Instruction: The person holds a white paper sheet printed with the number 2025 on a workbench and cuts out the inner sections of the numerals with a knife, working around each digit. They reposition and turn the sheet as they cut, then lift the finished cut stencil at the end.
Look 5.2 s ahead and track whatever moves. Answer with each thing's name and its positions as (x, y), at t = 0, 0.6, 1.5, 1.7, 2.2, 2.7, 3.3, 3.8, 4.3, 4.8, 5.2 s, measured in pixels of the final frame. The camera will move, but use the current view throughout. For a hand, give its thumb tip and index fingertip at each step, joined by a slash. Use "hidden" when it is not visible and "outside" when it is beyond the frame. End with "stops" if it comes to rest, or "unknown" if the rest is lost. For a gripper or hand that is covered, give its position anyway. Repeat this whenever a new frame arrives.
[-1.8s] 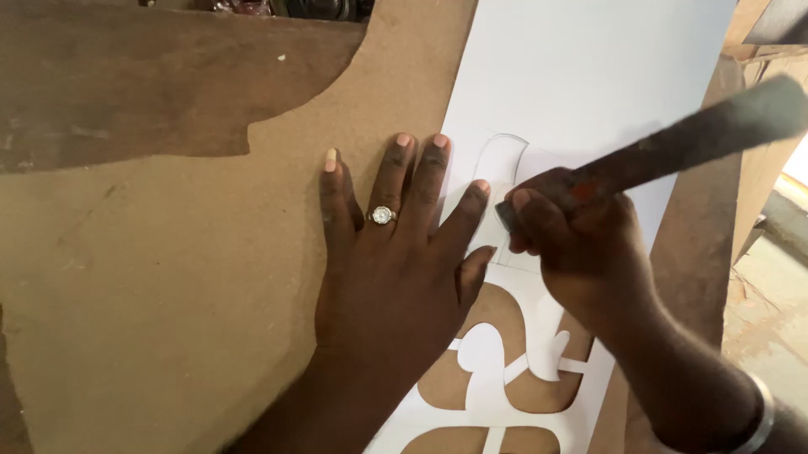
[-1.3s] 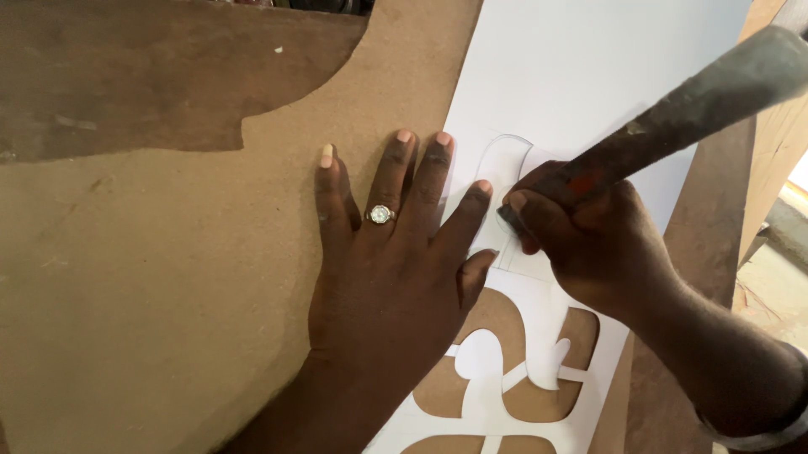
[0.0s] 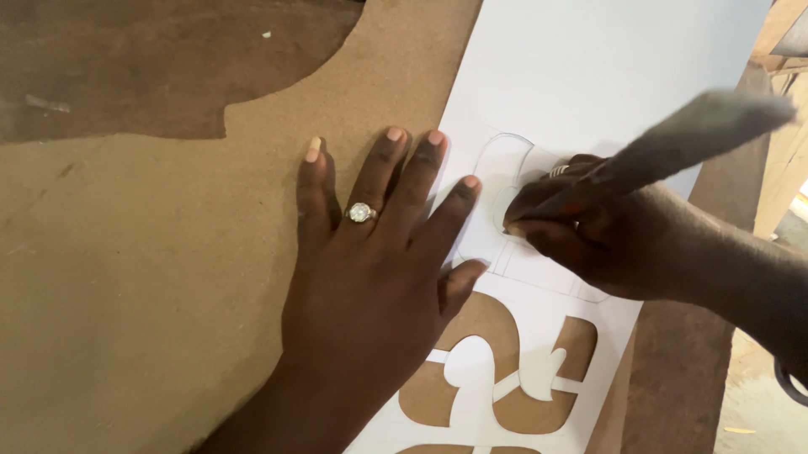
long flat metal knife: (650, 158) (644, 189) (625, 131) (627, 120) (617, 124) (600, 148) (590, 163) (583, 166) (576, 171) (561, 183) (562, 200)
left hand: (484, 272)/(464, 186) (454, 279)/(420, 184) (444, 297)/(406, 191) (442, 293)/(405, 190) (440, 291)/(405, 186) (439, 291)/(401, 185) (440, 290)/(400, 184) (436, 291)/(400, 182) (438, 288)/(401, 179) (439, 285)/(406, 176) (440, 284)/(408, 176)
right hand: (523, 235)/(511, 224) (497, 202)/(487, 213) (486, 158)/(468, 194) (484, 162)/(469, 192) (479, 179)/(471, 223) (472, 198)/(462, 241) (461, 212)/(457, 257) (447, 223)/(452, 251) (457, 251)/(457, 247) (461, 265)/(450, 253) (480, 270)/(465, 253)

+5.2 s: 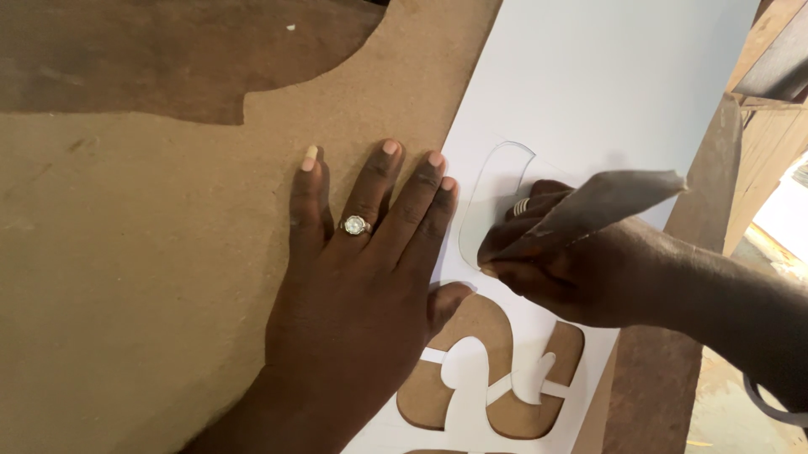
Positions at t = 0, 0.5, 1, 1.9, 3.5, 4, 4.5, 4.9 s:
long flat metal knife: (583, 214) (585, 228) (658, 195) (651, 255) (706, 260) (679, 271) (679, 346) (634, 336)
white paper number stencil sheet: (547, 209) (547, 209) (547, 209) (547, 209) (547, 209) (547, 209) (556, 255) (536, 252)
small curved white paper cutout: (482, 208) (482, 208) (482, 208) (484, 248) hidden hidden hidden hidden
left hand: (469, 292)/(444, 182) (467, 294)/(443, 184) (467, 296)/(442, 195) (462, 295)/(448, 205) unknown
right hand: (499, 279)/(483, 261) (511, 285)/(498, 280) (523, 240)/(518, 232) (506, 273)/(501, 262) (602, 241)/(568, 226) (582, 231)/(557, 218) (602, 274)/(614, 244) (583, 266)/(591, 230)

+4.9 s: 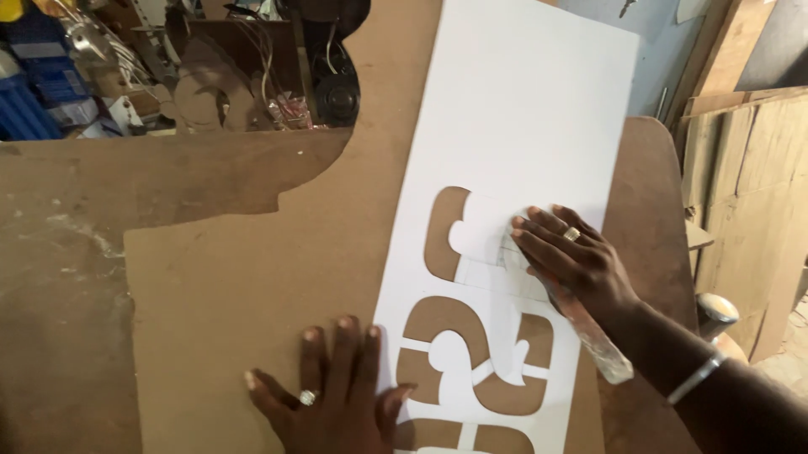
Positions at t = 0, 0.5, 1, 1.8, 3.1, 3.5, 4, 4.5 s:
long flat metal knife: (572, 309) (545, 311) (551, 389) (596, 320) (579, 299) (575, 304) (578, 308) (572, 321)
white paper number stencil sheet: (490, 259) (432, 272) (404, 302) (427, 282) (427, 282) (427, 282) (427, 282) (370, 301)
left hand: (406, 385)/(366, 336) (331, 263)/(299, 201) (451, 350)/(433, 292) (470, 360)/(445, 308) (463, 361)/(442, 311) (463, 363)/(444, 313) (465, 364)/(444, 313) (426, 361)/(424, 300)
right hand: (526, 262)/(514, 232) (514, 256)/(508, 224) (506, 326)/(504, 298) (517, 312)/(506, 317) (504, 299)/(494, 303) (498, 307)/(491, 312) (500, 318)/(491, 316) (492, 319)/(484, 327)

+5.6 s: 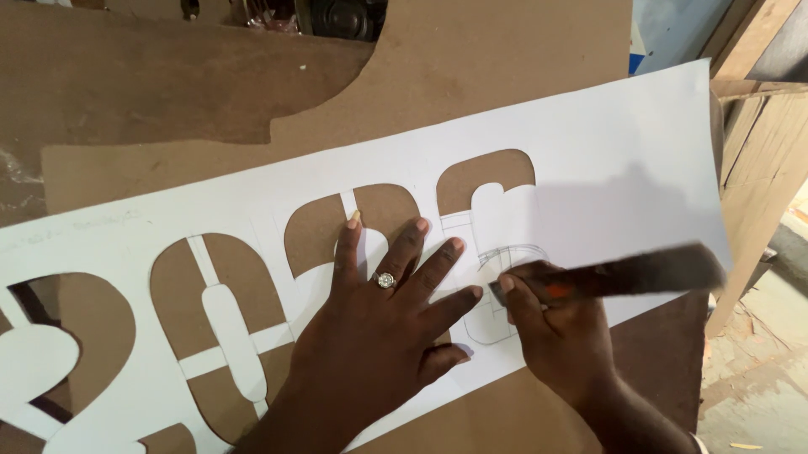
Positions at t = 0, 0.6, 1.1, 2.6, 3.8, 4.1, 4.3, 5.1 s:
long flat metal knife: (606, 277) (602, 284) (656, 189) (616, 241) (638, 266) (635, 257) (630, 236) (602, 262)
white paper number stencil sheet: (398, 271) (398, 271) (445, 237) (453, 223) stops
left hand: (469, 360)/(474, 291) (472, 361)/(474, 286) (515, 362)/(482, 286) (485, 348)/(464, 301) (488, 352)/(470, 302) stops
right hand: (505, 284)/(502, 294) (508, 297)/(505, 300) (560, 154)/(554, 156) (522, 249)/(508, 270) (541, 254)/(522, 268) (538, 251)/(523, 267) (536, 247)/(522, 270) (514, 276)/(506, 299)

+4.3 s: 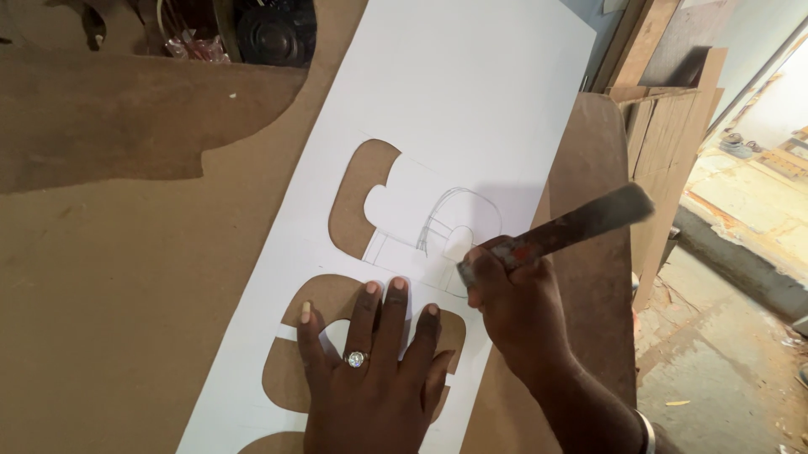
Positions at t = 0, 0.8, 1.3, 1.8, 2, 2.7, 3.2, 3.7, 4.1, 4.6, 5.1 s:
long flat metal knife: (555, 235) (536, 261) (591, 351) (556, 411) (529, 452) (572, 434) (569, 393) (543, 294) (538, 280) (526, 248) (521, 239)
white paper number stencil sheet: (400, 240) (400, 240) (400, 240) (409, 282) (391, 297) (386, 317) (353, 345) (353, 336) stops
left hand: (447, 356)/(425, 315) (449, 358)/(423, 320) (462, 375)/(441, 321) (468, 418)/(461, 317) (455, 410)/(457, 287) (441, 353)/(388, 258) (433, 350)/(416, 286) (426, 342)/(408, 277) (424, 338)/(400, 274) (420, 338)/(396, 274) (406, 326)/(396, 275)
right hand: (478, 254)/(468, 277) (462, 284)/(457, 306) (527, 277)/(518, 256) (523, 358)/(518, 321) (511, 408)/(505, 373) (533, 369)/(525, 338) (523, 363)/(506, 353) (454, 295)/(448, 290) (446, 281)/(442, 285) (436, 272)/(436, 284) (434, 277)/(438, 291)

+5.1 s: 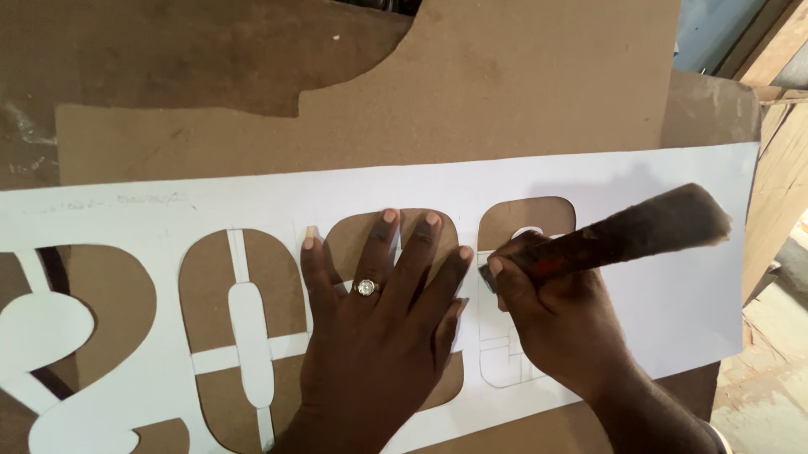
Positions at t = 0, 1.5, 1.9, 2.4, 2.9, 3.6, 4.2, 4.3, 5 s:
long flat metal knife: (606, 241) (596, 302) (591, 317) (648, 268) (653, 266) (639, 226) (631, 235) (630, 239) (613, 255)
left hand: (459, 308)/(458, 251) (459, 305)/(452, 248) (458, 305)/(454, 248) (474, 343)/(470, 273) (475, 337)/(471, 270) (474, 334)/(468, 266) (469, 330)/(464, 264) stops
right hand: (496, 265)/(497, 281) (497, 331)/(496, 334) (494, 341)/(495, 344) (529, 268)/(524, 273) (531, 264)/(525, 269) (526, 257)/(523, 269) (520, 271)/(525, 294) (521, 273)/(525, 296) (514, 291)/(522, 307)

